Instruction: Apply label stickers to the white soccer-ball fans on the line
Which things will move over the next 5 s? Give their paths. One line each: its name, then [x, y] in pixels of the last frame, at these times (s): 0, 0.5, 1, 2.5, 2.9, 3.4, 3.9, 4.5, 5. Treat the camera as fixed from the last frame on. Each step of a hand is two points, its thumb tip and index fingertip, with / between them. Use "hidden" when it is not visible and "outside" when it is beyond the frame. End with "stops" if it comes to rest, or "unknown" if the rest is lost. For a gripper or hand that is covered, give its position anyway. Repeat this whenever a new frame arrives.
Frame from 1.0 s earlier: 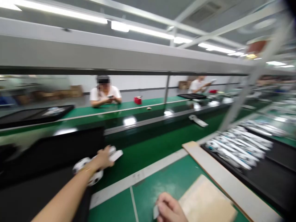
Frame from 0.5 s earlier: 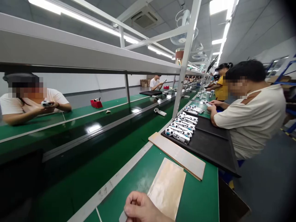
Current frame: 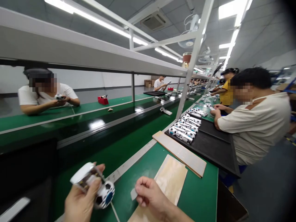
white soccer-ball fan: [94, 185] [87, 219] outside outside outside outside stops
small grey label sticker: [134, 194] [118, 195] [113, 206] [114, 208] [115, 207] stops
left hand: [103, 175]/[99, 166] [123, 202]/[119, 182] [126, 204]/[120, 186] [129, 205]/[122, 187] stops
right hand: [136, 184]/[139, 189] [120, 183]/[127, 188] [116, 195]/[123, 199] [116, 197]/[124, 200] [117, 196]/[125, 200] stops

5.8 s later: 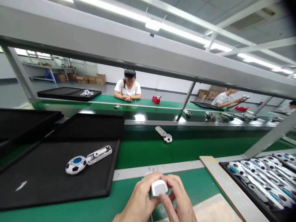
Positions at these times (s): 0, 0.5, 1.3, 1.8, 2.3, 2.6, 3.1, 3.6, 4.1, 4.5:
white soccer-ball fan: [157, 186] [163, 156] [163, 142] stops
white soccer-ball fan: [164, 134] [164, 134] [178, 134] [162, 167] [151, 183] [154, 185] [161, 199] [162, 201] stops
small grey label sticker: [160, 189] [162, 163] hidden hidden hidden hidden hidden hidden hidden hidden
small grey label sticker: hidden hidden hidden hidden outside outside outside [173, 200] [174, 202] [170, 207]
left hand: [166, 193]/[168, 178] [160, 163]/[166, 153] [152, 167]/[153, 160] [151, 169]/[151, 158] [165, 191]/[156, 174] [162, 192]/[159, 176] [171, 208]/[170, 186] [174, 212]/[172, 189] [174, 213]/[173, 190] [176, 215]/[174, 192]
right hand: [164, 190]/[160, 178] [172, 144]/[171, 145] [179, 138]/[182, 135] [175, 172]/[175, 166] outside outside outside [181, 197]/[184, 209] [182, 199]/[184, 210] [178, 200]/[181, 212]

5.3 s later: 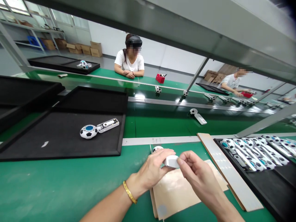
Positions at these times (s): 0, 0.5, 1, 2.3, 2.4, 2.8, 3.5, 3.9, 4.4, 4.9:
white soccer-ball fan: [168, 159] [168, 160] [168, 159] [171, 136] [160, 123] [192, 118] stops
white soccer-ball fan: [99, 128] [99, 128] [99, 128] [99, 128] [99, 128] [101, 128] [129, 151] [157, 150] [166, 150] [168, 153]
small grey label sticker: [173, 163] [173, 163] [173, 163] [173, 141] hidden hidden hidden hidden hidden hidden
small grey label sticker: [162, 210] [162, 210] [162, 210] [162, 210] [162, 210] [162, 210] [162, 210] [163, 201] [179, 153] [172, 155]
left hand: [177, 169]/[177, 156] [178, 169]/[177, 155] [178, 168]/[178, 155] [171, 142]/[174, 135] [158, 131]/[162, 127] [126, 123]/[123, 115] [149, 138]/[142, 131] [158, 134]/[158, 132] [173, 157]/[169, 144] [175, 160]/[172, 149]
right hand: [179, 158]/[181, 167] [179, 158]/[181, 167] [179, 158]/[181, 167] [181, 148]/[178, 148] [176, 161]/[175, 159] [173, 195]/[168, 192] [169, 204]/[168, 212] [168, 204]/[168, 206] [185, 148]/[185, 157] [176, 149]/[179, 157]

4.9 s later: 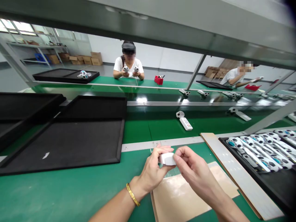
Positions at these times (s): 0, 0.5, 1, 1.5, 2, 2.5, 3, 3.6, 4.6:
white soccer-ball fan: [166, 158] [165, 159] [164, 159] [164, 159] [164, 159] [164, 159] [166, 158] [159, 123] [193, 117]
small grey label sticker: [170, 160] [169, 160] [169, 161] [169, 161] [169, 160] [169, 161] [169, 160] [162, 126] hidden
glossy tan sticker backing sheet: [194, 193] [194, 193] [194, 193] [194, 193] [194, 193] [194, 193] [194, 193] [189, 188] [197, 184]
left hand: [175, 165]/[170, 154] [176, 167]/[170, 156] [176, 168]/[170, 156] [176, 168]/[169, 156] [176, 168]/[170, 156] [176, 167]/[170, 156] [175, 164]/[169, 154] [161, 130]/[162, 125] [188, 177]/[186, 167]
right hand: [174, 154]/[178, 163] [174, 154]/[177, 163] [174, 154]/[177, 163] [174, 154]/[178, 163] [174, 155]/[178, 163] [174, 156]/[177, 163] [175, 155]/[171, 153] [197, 170]/[195, 164] [223, 175]/[227, 175]

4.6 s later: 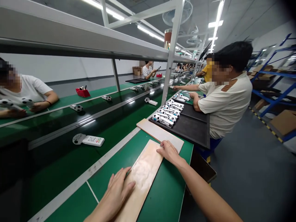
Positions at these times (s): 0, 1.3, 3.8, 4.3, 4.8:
white soccer-ball fan: hidden hidden outside [17, 184] [75, 180]
left hand: [131, 180]/[131, 170] [139, 202]/[137, 175] outside [3, 175]/[9, 172] [83, 176]/[81, 170]
right hand: [158, 150]/[161, 147] [210, 166]/[211, 166] unknown

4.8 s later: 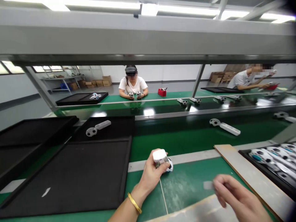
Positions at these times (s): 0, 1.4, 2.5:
white soccer-ball fan: [162, 160] [173, 173] [173, 174]
left hand: [170, 162]/[165, 154] [187, 186]/[182, 167] [187, 186]/[182, 169]
right hand: [217, 182]/[218, 195] [182, 174]/[184, 179] [181, 173]/[184, 178]

